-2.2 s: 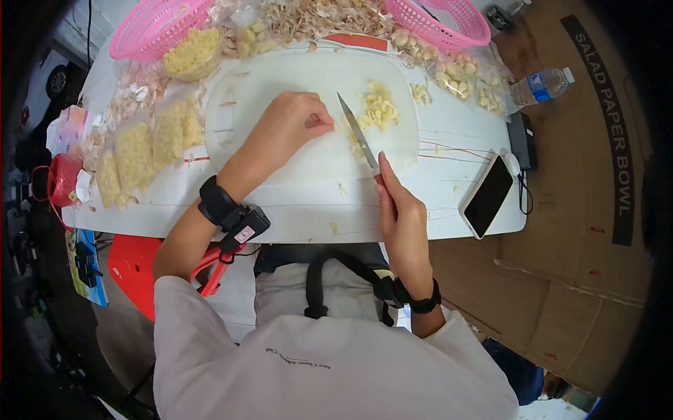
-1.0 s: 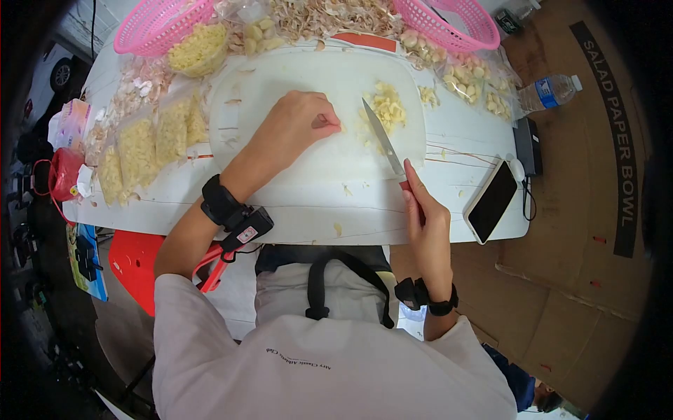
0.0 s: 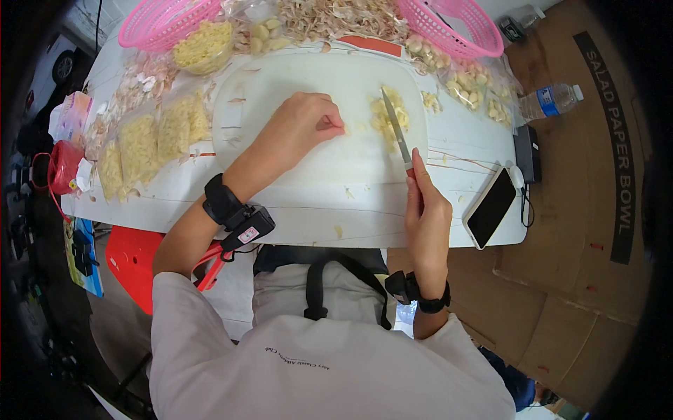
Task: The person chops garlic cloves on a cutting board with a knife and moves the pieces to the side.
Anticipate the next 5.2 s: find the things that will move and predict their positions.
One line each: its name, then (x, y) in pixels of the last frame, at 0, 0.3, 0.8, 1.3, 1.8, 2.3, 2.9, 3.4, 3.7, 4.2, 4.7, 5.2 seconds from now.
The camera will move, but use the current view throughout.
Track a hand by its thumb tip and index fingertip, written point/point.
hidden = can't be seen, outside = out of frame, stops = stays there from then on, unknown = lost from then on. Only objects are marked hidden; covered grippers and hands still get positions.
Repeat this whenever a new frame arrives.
red-handled knife: (404, 149) (396, 150) (406, 149) (389, 149) (380, 162) (367, 170) (365, 166) (369, 159) (382, 164) (373, 167) (380, 164) (373, 170)
right hand: (407, 182)/(414, 150) (401, 179)/(408, 146) (411, 176)/(416, 148) (397, 180)/(402, 150) (390, 195)/(396, 162) (377, 206)/(383, 168) (376, 206)/(373, 167) (383, 193)/(383, 155) (396, 197)/(397, 165) (385, 194)/(388, 164) (389, 197)/(394, 167) (385, 203)/(387, 169)

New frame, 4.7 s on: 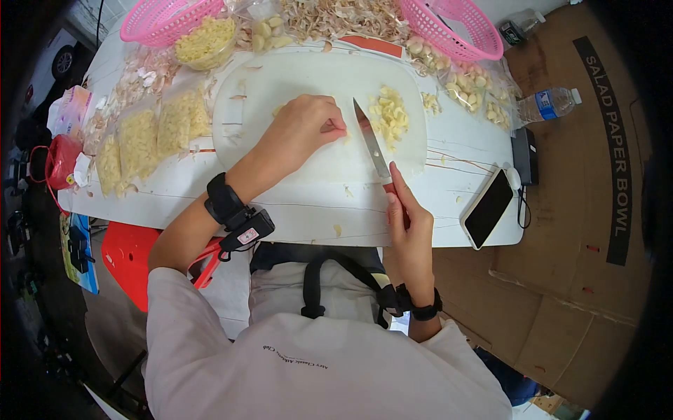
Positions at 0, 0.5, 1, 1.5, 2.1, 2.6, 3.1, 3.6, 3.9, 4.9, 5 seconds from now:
right hand: (388, 196)/(393, 166) (384, 202)/(387, 168) (384, 204)/(388, 166) (383, 205)/(386, 167) (383, 204)/(386, 165) (378, 201)/(380, 162) (388, 197)/(388, 165) (388, 196)/(386, 165) (387, 196)/(385, 164) (400, 191)/(401, 160) (402, 191)/(404, 160)

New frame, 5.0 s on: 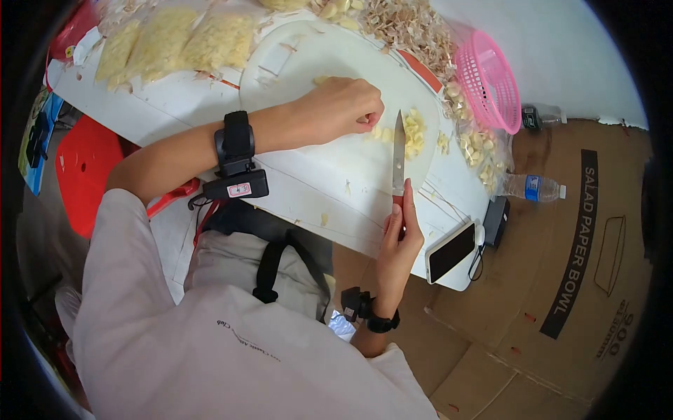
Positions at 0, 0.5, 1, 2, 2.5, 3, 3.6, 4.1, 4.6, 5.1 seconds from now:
red-handled knife: (399, 174) (389, 174) (383, 170) (387, 166) (394, 167) (388, 168) (397, 186) (401, 190) (399, 192) (392, 196)
left hand: (367, 131)/(360, 124) (373, 114)/(388, 106) (379, 104)/(382, 86) (368, 106)/(375, 100) (368, 107)/(378, 99) (370, 119)/(376, 110) (370, 106)/(382, 101) (369, 109)/(380, 103) (371, 107)/(382, 101) (372, 103)/(389, 95)
right hand: (397, 207)/(410, 181) (393, 210)/(402, 181) (381, 207)/(396, 175) (380, 203)/(400, 168) (385, 201)/(407, 174) (382, 207)/(393, 177) (392, 220)/(406, 193) (395, 222)/(410, 196) (393, 223)/(407, 198) (391, 231)/(406, 202)

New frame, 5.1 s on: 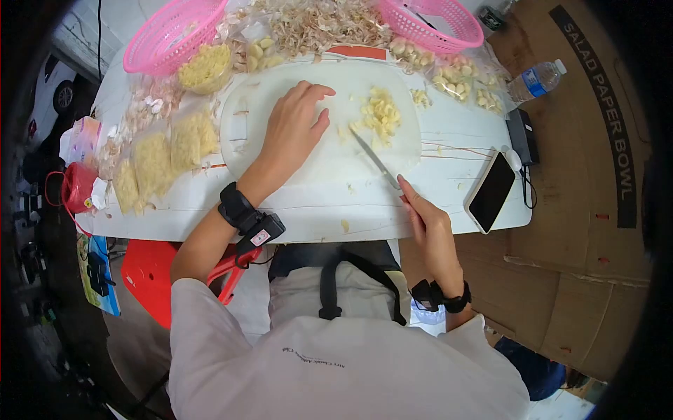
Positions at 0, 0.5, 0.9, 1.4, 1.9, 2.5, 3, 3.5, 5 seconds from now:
red-handled knife: (389, 176) (401, 148) (401, 152) (404, 152) (388, 147) (424, 138) (402, 146) (397, 152) (390, 145)
left hand: (324, 112)/(331, 97) (317, 105)/(323, 81) (319, 106)/(326, 83) unknown
right hand: (407, 206)/(403, 175) (414, 176)/(409, 149) (415, 183)/(413, 153) (421, 177)/(418, 144) (410, 175)/(405, 142) (429, 162)/(435, 135) (413, 176)/(414, 143) (411, 188)/(405, 154) (419, 182)/(405, 148)

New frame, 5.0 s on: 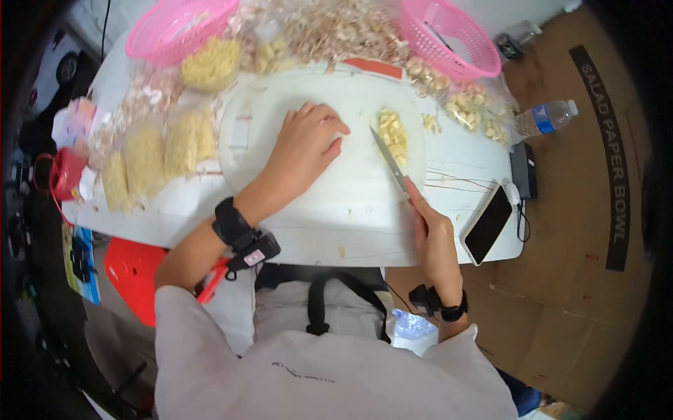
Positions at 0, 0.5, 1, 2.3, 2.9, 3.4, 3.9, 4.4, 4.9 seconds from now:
red-handled knife: (396, 172) (390, 166) (398, 169) (408, 175) (407, 170) (405, 171) (406, 167) (429, 165) (416, 165)
right hand: (421, 212)/(413, 178) (410, 215)/(403, 177) (415, 213)/(410, 174) (421, 214)/(421, 176) (416, 213)/(418, 173) (415, 214)/(418, 174) (418, 212)/(418, 171) (434, 207)/(439, 168) (425, 207)/(426, 170)

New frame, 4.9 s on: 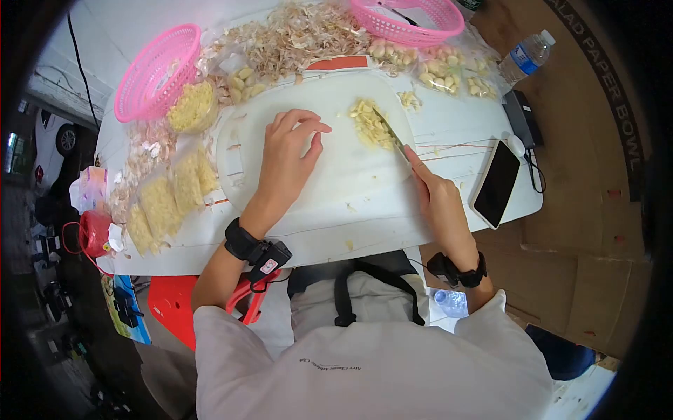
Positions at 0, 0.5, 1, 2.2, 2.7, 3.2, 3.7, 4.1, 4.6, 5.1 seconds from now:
red-handled knife: (400, 145) (391, 142) (386, 131) (384, 123) (402, 128) (380, 165) (391, 154) (347, 139) (401, 100) (394, 108)
left hand: (313, 140)/(325, 131) (312, 137)/(324, 130) (312, 140)/(323, 130) (311, 130)/(317, 121) (311, 130)/(322, 108) (308, 126)/(312, 106) (300, 121)/(301, 100) (297, 120)/(292, 91) (303, 125)/(294, 92) (306, 129)/(299, 95)
right hand: (421, 183)/(410, 147) (414, 179)/(401, 140) (409, 164)/(397, 128) (403, 162)/(391, 132) (426, 177)/(415, 137) (402, 192)/(396, 147) (410, 174)/(408, 142) (373, 160)/(365, 130) (428, 118)/(424, 92) (431, 117)/(418, 103)

